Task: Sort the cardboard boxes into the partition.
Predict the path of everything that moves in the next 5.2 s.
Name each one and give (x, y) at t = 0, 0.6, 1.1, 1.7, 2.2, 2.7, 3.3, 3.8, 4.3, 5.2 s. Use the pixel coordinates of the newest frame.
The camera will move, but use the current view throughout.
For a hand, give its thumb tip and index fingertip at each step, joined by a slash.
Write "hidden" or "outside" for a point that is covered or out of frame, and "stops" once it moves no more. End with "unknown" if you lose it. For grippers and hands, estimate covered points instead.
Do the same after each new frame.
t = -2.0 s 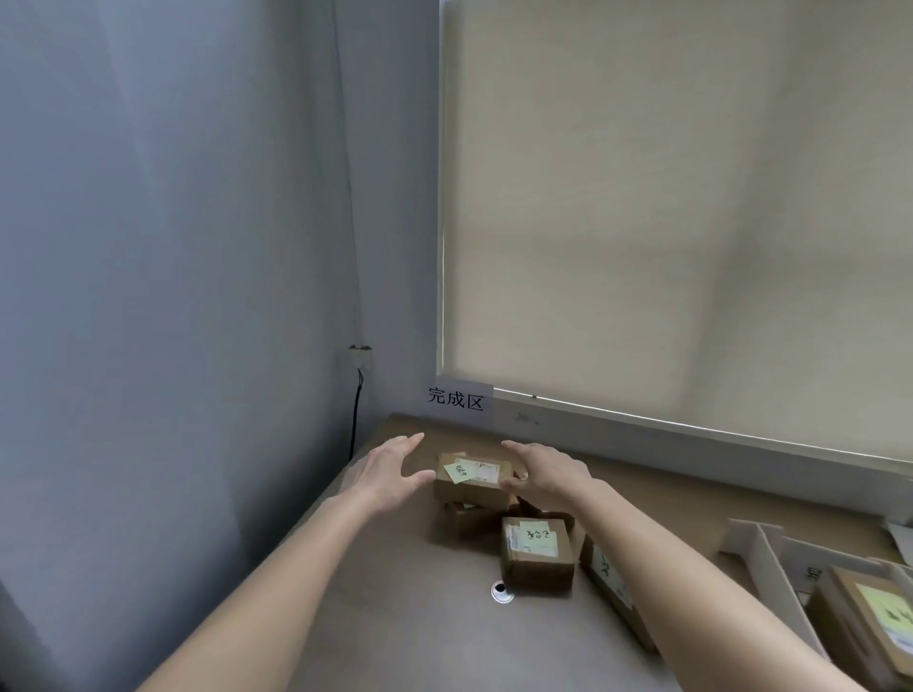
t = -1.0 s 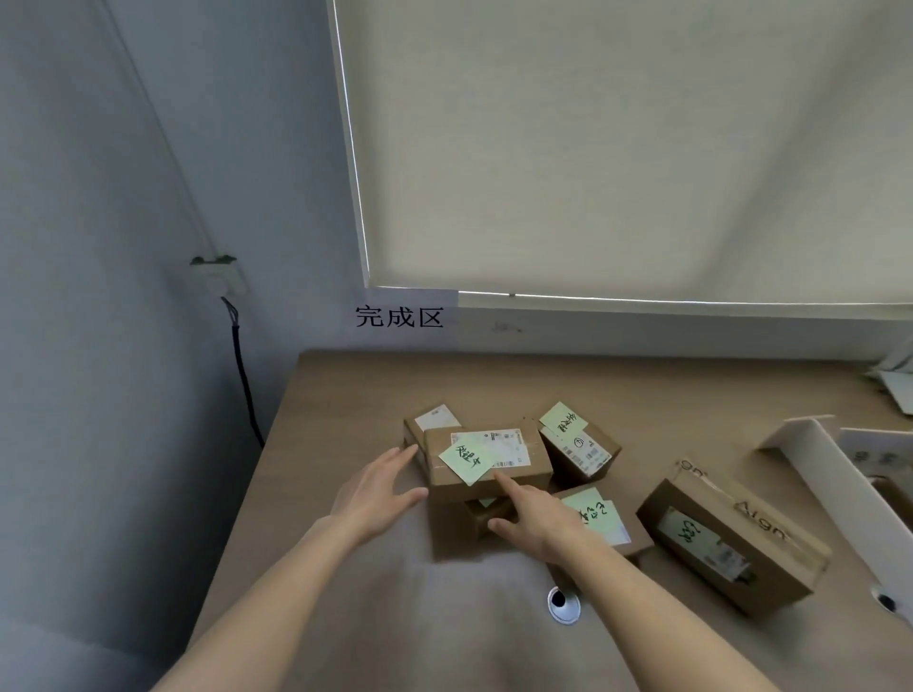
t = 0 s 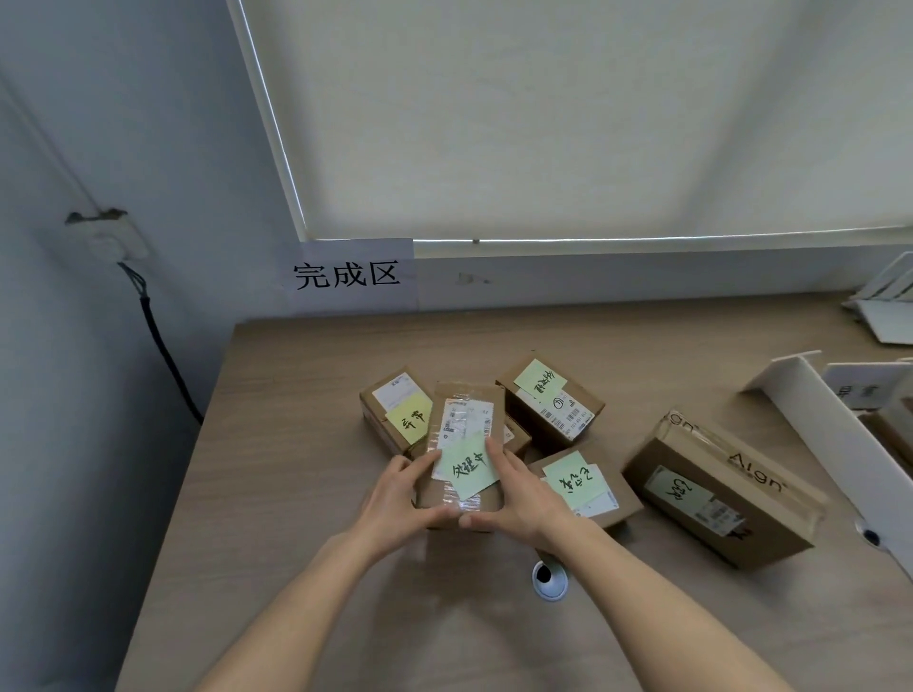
taped cardboard box with tilted green note: (465, 451) (478, 448) (599, 488) hidden hidden hidden hidden hidden hidden outside
left hand: (458, 508)/(438, 447) (485, 528)/(457, 455) outside/(578, 502) unknown
right hand: (462, 519)/(488, 430) (501, 534)/(507, 443) outside/(681, 486) unknown

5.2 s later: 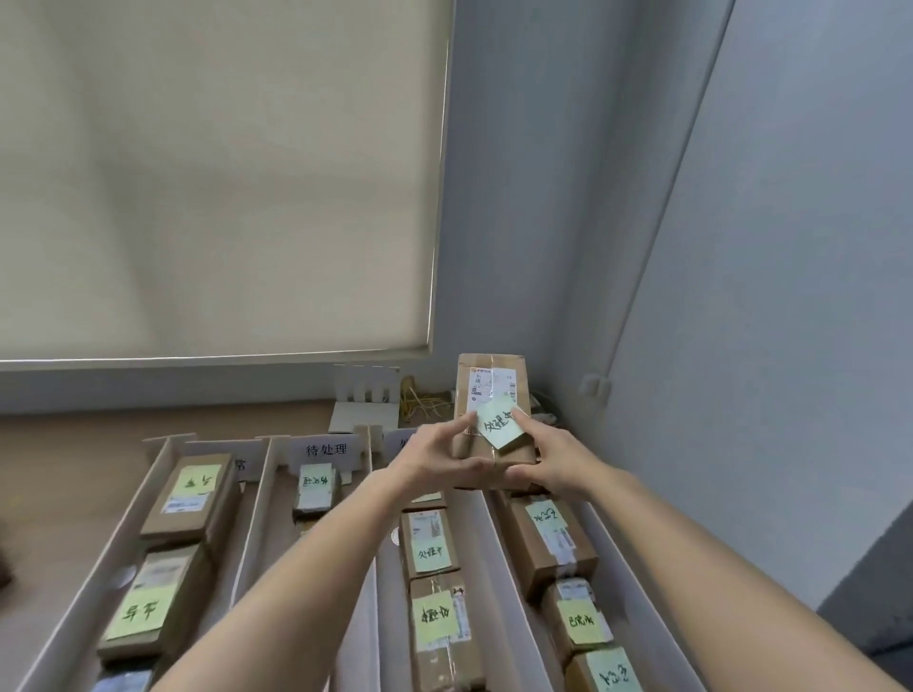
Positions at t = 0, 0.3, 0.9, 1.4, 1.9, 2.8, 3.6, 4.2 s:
taped cardboard box with tilted green note: (494, 417) (460, 409) (431, 468) (426, 481) (419, 482) (419, 482) hidden hidden
left hand: (493, 461)/(475, 411) (463, 442)/(442, 406) (438, 496)/(418, 469) (434, 513)/(413, 486) (409, 494)/(390, 469) outside unknown
right hand: (505, 472)/(513, 405) (472, 453)/(476, 400) (442, 504)/(444, 465) (440, 518)/(439, 478) (446, 494)/(441, 457) outside unknown

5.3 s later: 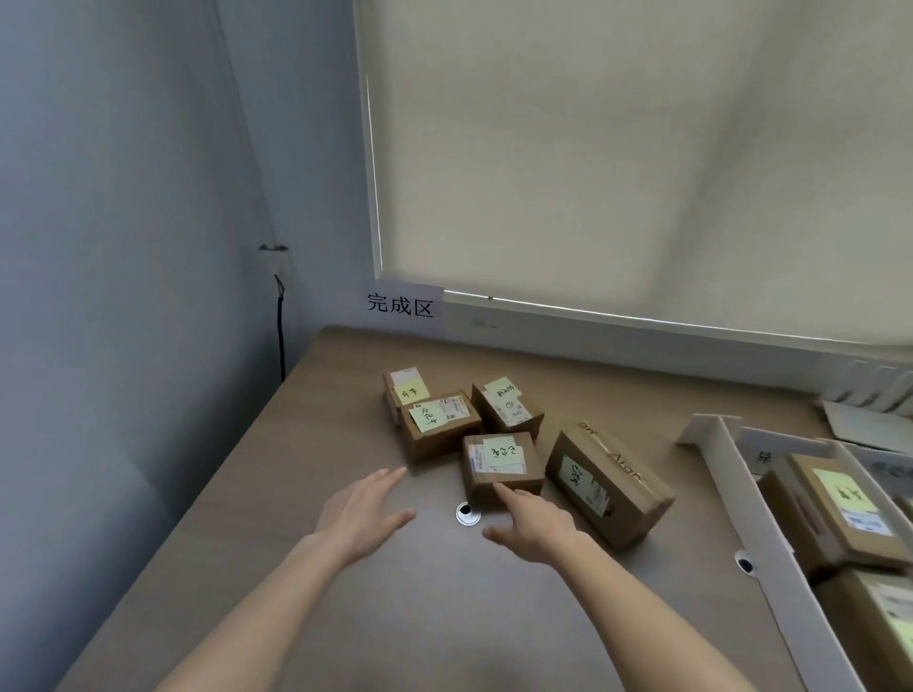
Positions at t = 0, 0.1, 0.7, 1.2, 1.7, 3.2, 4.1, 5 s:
small square cardboard box with green note: (501, 465) (501, 465) (501, 465) (504, 467) (515, 498) (631, 518) hidden hidden
left hand: (415, 505)/(403, 459) (432, 497)/(423, 456) (479, 463)/(473, 435) (487, 457)/(482, 431) (495, 510)/(491, 489) (619, 612)/(608, 500) unknown
right hand: (482, 526)/(493, 476) (492, 520)/(505, 476) (507, 495)/(519, 470) (512, 494)/(522, 467) (509, 519)/(540, 484) (662, 611)/(708, 522) unknown

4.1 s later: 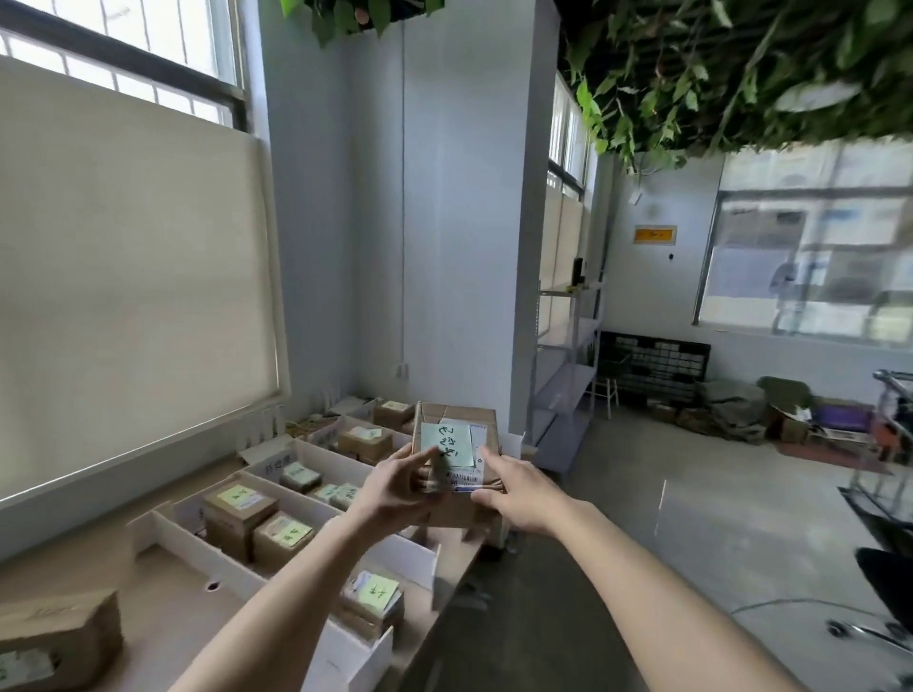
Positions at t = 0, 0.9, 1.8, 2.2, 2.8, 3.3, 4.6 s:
small square cardboard box with green note: (455, 461) (634, 443) (574, 379) (547, 364) (489, 360) (458, 372) (432, 406)
left hand: (445, 498)/(446, 452) (641, 457)/(630, 429) (575, 386)/(569, 370) (554, 372)/(541, 359) (494, 373)/(480, 362) (463, 383)/(450, 375) (440, 414)/(425, 410)
right hand: (473, 492)/(482, 439) (659, 465)/(658, 433) (587, 387)/(586, 368) (562, 370)/(554, 354) (500, 368)/(489, 354) (468, 380)/(456, 368) (444, 410)/(430, 403)

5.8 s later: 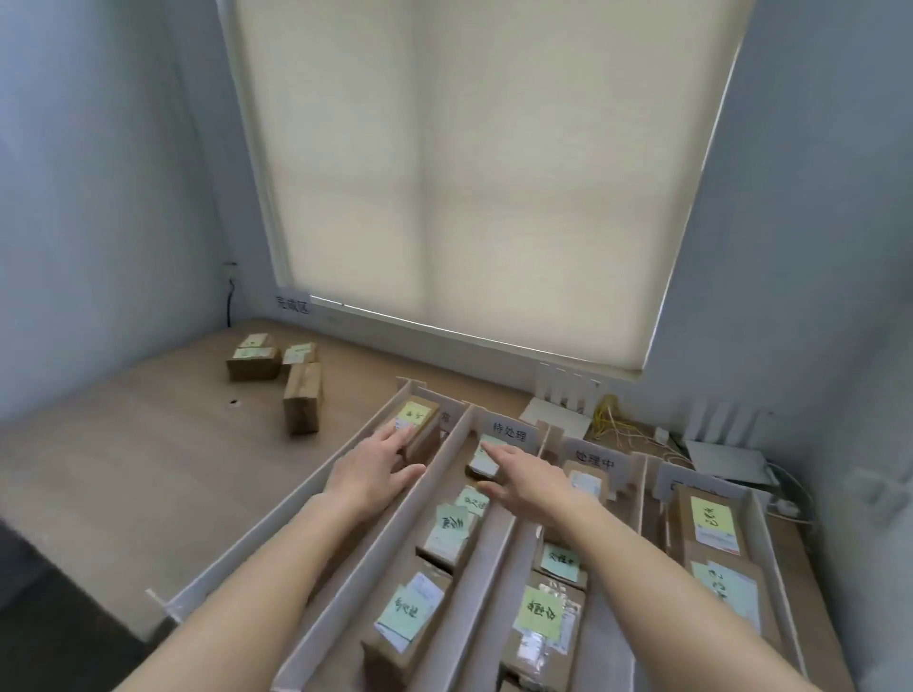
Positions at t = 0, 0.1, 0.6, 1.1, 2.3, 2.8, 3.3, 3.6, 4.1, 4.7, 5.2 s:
large cardboard box printed Align: (302, 398) (302, 398) (302, 398) (302, 398) (302, 398) (302, 398) (301, 397) (311, 397) (321, 408) (315, 408) (294, 351)
left hand: (424, 462)/(412, 416) (337, 463)/(323, 413) outside outside (4, 341)/(23, 323) (179, 369)/(195, 359) (244, 396)/(256, 387) (264, 402)/(276, 392) (283, 403)/(295, 388) (277, 403)/(290, 388) (242, 347)/(258, 329)
right hand: (476, 482)/(480, 434) (395, 478)/(401, 427) (2, 513)/(30, 447) outside (57, 360)/(87, 340) (212, 375)/(232, 369) (272, 394)/(288, 383) (291, 389)/(307, 378) (298, 406)/(313, 400) (290, 409)/(312, 397) (256, 354)/(281, 337)

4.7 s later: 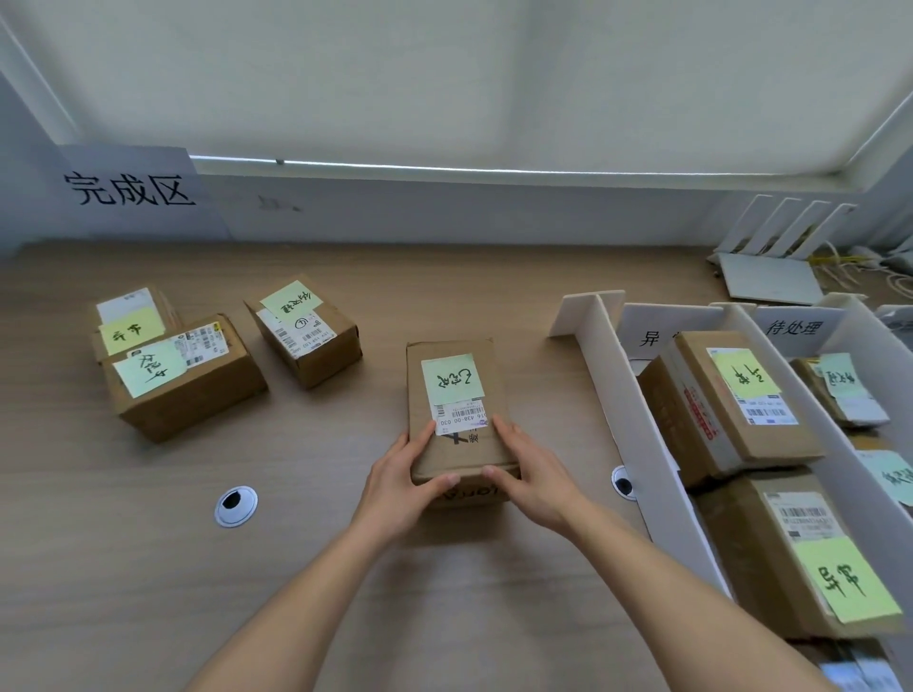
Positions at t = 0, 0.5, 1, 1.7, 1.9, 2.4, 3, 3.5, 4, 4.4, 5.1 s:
large cardboard box printed Align: (458, 419) (486, 342) hidden hidden hidden hidden hidden hidden hidden outside outside
left hand: (455, 475)/(432, 418) (474, 444)/(440, 335) unknown
right hand: (489, 469)/(501, 415) (533, 440)/(557, 336) unknown

